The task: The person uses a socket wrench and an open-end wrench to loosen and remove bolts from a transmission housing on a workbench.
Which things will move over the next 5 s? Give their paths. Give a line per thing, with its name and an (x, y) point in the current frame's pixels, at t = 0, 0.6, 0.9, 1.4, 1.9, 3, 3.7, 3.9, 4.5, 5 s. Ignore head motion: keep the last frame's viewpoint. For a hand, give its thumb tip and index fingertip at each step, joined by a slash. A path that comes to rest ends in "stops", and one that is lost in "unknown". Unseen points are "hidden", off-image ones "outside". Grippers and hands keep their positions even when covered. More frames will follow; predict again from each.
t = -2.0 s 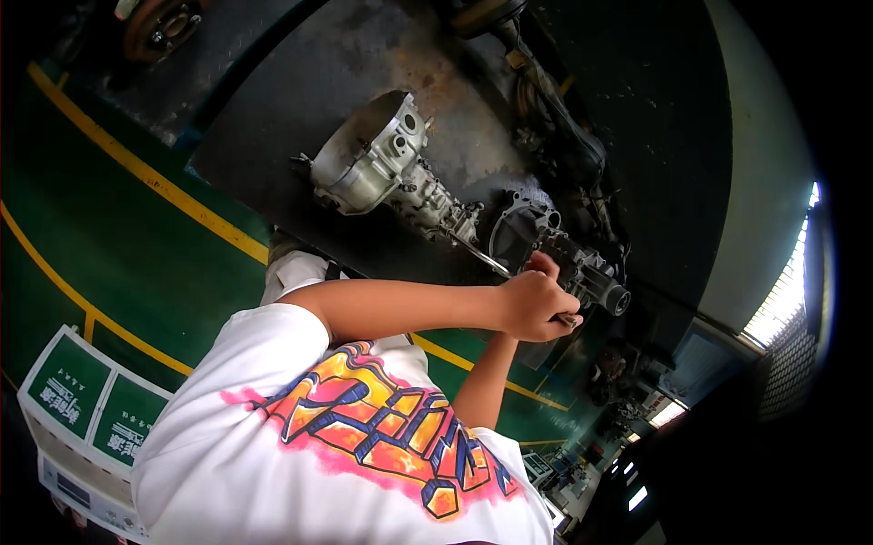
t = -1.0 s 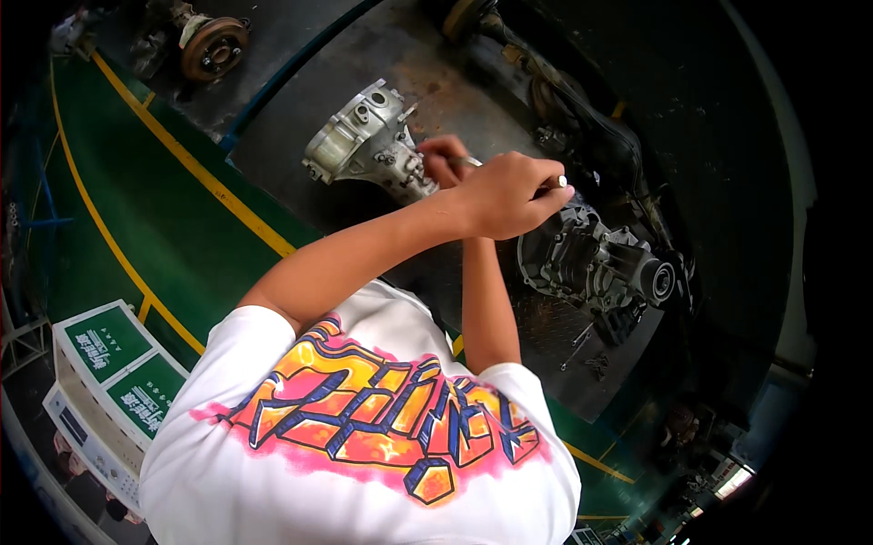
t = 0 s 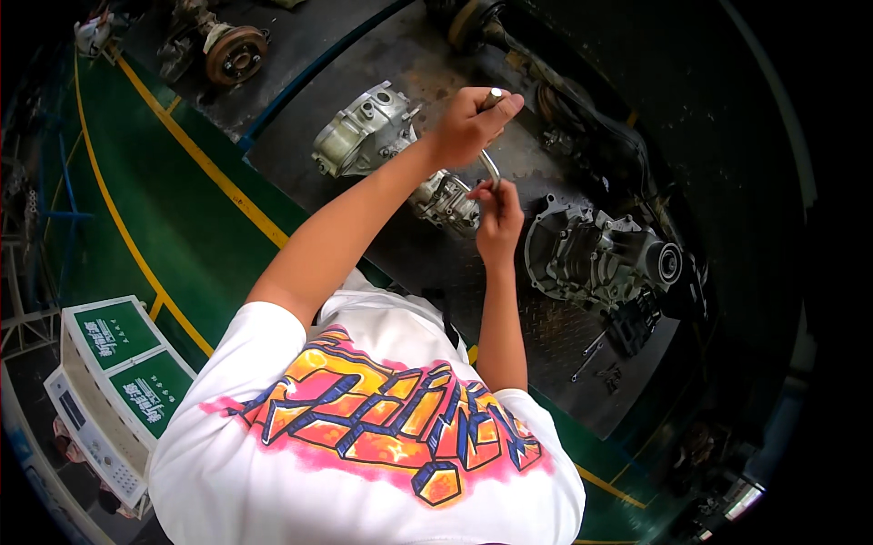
silver crank-shaped speed socket wrench: (491, 169) (495, 151) (496, 183) (463, 184) (459, 158) (493, 184) (485, 169) (482, 191) (483, 174) (510, 217)
left hand: (522, 99)/(494, 121) (517, 129)/(492, 148) (534, 124)/(508, 142) (526, 123)/(496, 147) (494, 131)/(470, 158) (549, 219)/(518, 210) (530, 138)/(498, 145) (524, 173)/(499, 170) (530, 132)/(499, 149) (541, 274)/(522, 261)
right hand: (484, 186)/(482, 179) (487, 163)/(488, 155) (481, 202)/(479, 201) (437, 209)/(431, 196) (462, 146)/(461, 139) (458, 171)/(455, 163) (435, 172)/(431, 159) (444, 162)/(439, 155) (460, 170)/(457, 174) (503, 204)/(483, 211)

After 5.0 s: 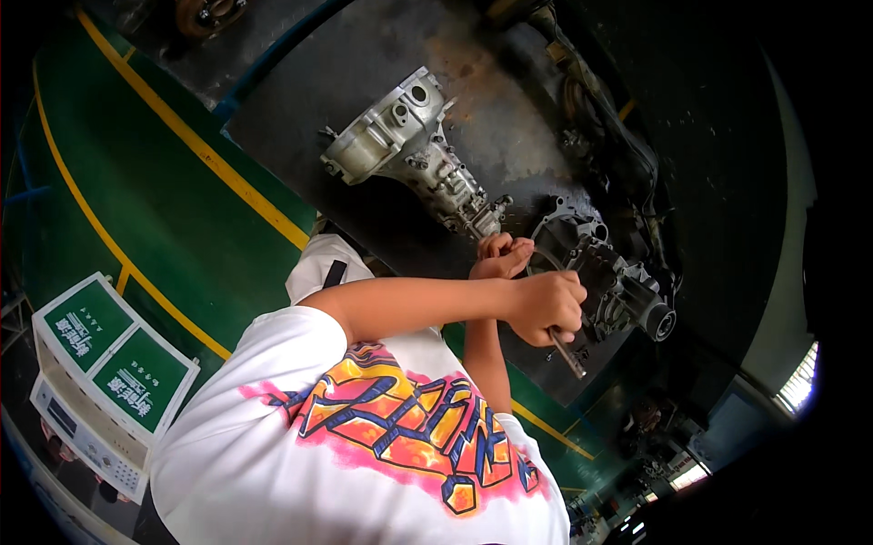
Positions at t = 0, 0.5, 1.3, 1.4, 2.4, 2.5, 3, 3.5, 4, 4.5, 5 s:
silver crank-shaped speed socket wrench: (543, 266) (543, 274) (559, 230) (562, 221) (525, 136) (520, 120) (516, 119) (536, 133) (514, 127) (472, 197) (508, 150)
left hand: (565, 334)/(552, 323) (537, 343)/(536, 337) (271, 199)/(272, 201) (265, 202)/(266, 204) (261, 207)/(264, 208) (263, 197)/(266, 197) (286, 135)/(287, 130) (642, 238)/(624, 213) (639, 222)/(605, 217) (644, 191)/(624, 191) (600, 281)/(575, 278)
right hand: (535, 243)/(511, 242) (531, 243)/(505, 250) (533, 211)/(508, 223) (530, 203)/(506, 217) (463, 130)/(463, 157) (456, 123)/(459, 150) (467, 118)/(452, 138) (496, 134)/(479, 150) (542, 109)/(528, 127) (530, 233)/(504, 220) (523, 117)/(505, 148)

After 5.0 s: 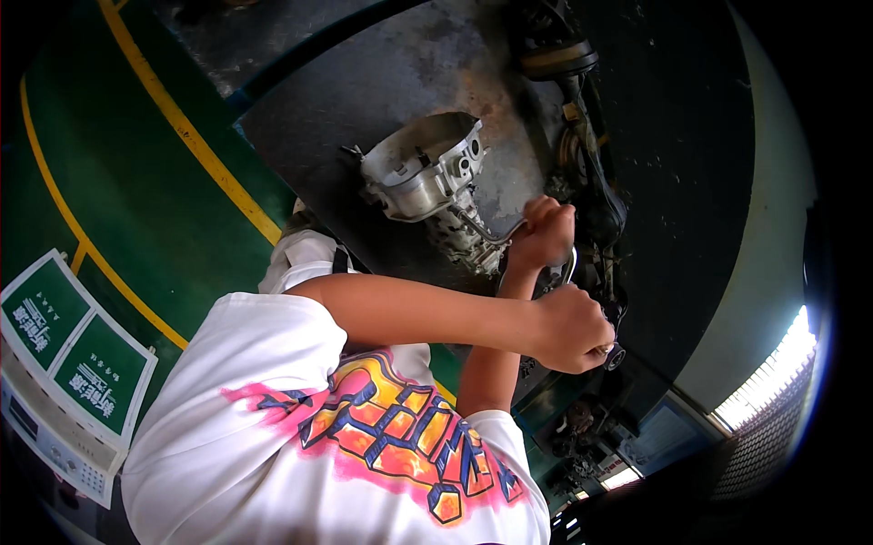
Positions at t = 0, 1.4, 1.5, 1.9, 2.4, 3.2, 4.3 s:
silver crank-shaped speed socket wrench: (552, 234) (515, 230) (538, 221) (520, 276) (526, 200) (515, 198) (529, 263)
left hand: (601, 343)/(583, 338) (617, 279)/(579, 277) (607, 296)/(572, 291) (605, 267)/(585, 262) (593, 254)/(573, 240) (607, 238)/(564, 232) (607, 294)/(576, 288)
right hand: (567, 209)/(544, 226) (484, 209)/(484, 197) (513, 197)/(517, 188) (517, 252)/(515, 247) (497, 177)/(494, 168) (494, 180)/(485, 171) (524, 234)/(520, 220)

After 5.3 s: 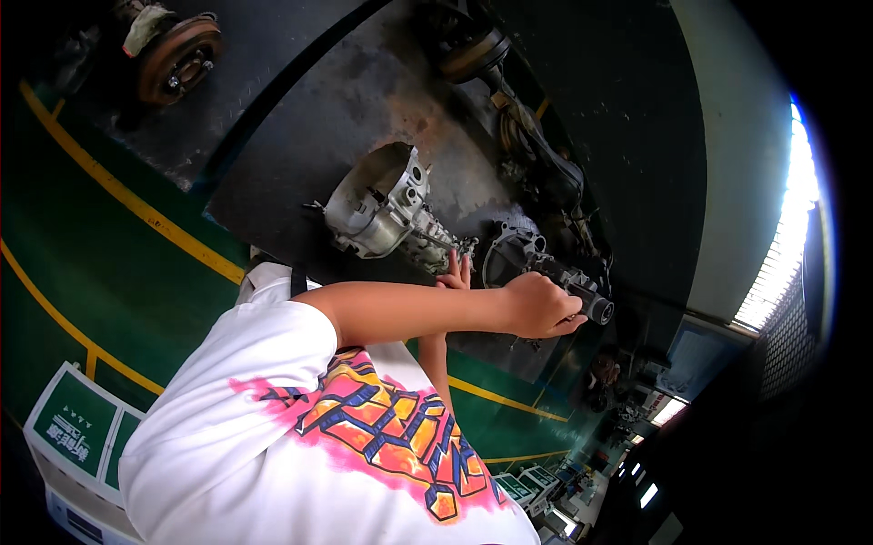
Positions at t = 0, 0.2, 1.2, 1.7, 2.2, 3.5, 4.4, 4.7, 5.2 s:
silver crank-shaped speed socket wrench: (467, 266) (478, 260) (493, 243) (479, 267) (470, 263) (473, 231) (440, 225) (463, 210) (436, 209)
left hand: (578, 314)/(556, 308) (563, 331)/(542, 326) (556, 299)/(532, 300) (553, 296)/(543, 291) (559, 256)/(545, 252) (552, 238)/(523, 235) (524, 164)/(492, 180) (533, 249)/(502, 243) (517, 175)/(484, 180)
right hand: (443, 276)/(441, 269) (457, 235)/(453, 235) (464, 223)/(458, 221) (483, 254)/(480, 251) (437, 268)/(440, 261) (407, 203)/(405, 204) (423, 233)/(415, 227) (436, 193)/(433, 185) (405, 226)/(400, 222)

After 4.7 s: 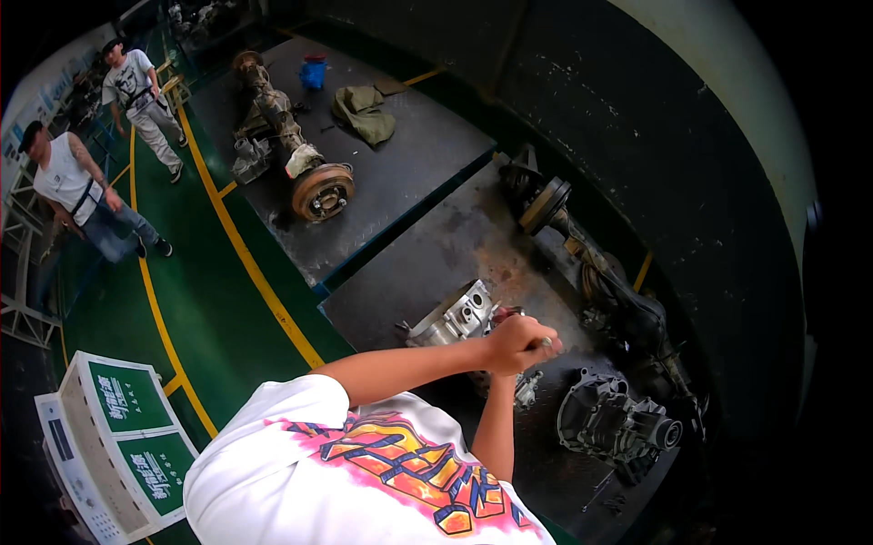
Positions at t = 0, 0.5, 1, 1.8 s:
silver crank-shaped speed socket wrench: (513, 324) (486, 319) (501, 317) (473, 336)
left hand: (558, 340)/(534, 340) (542, 280)/(522, 292) (511, 263)/(497, 285) (509, 269)/(498, 284)
right hand: (501, 320)/(500, 314) (467, 339)/(462, 334) (495, 334)/(494, 331) (469, 346)/(473, 342)

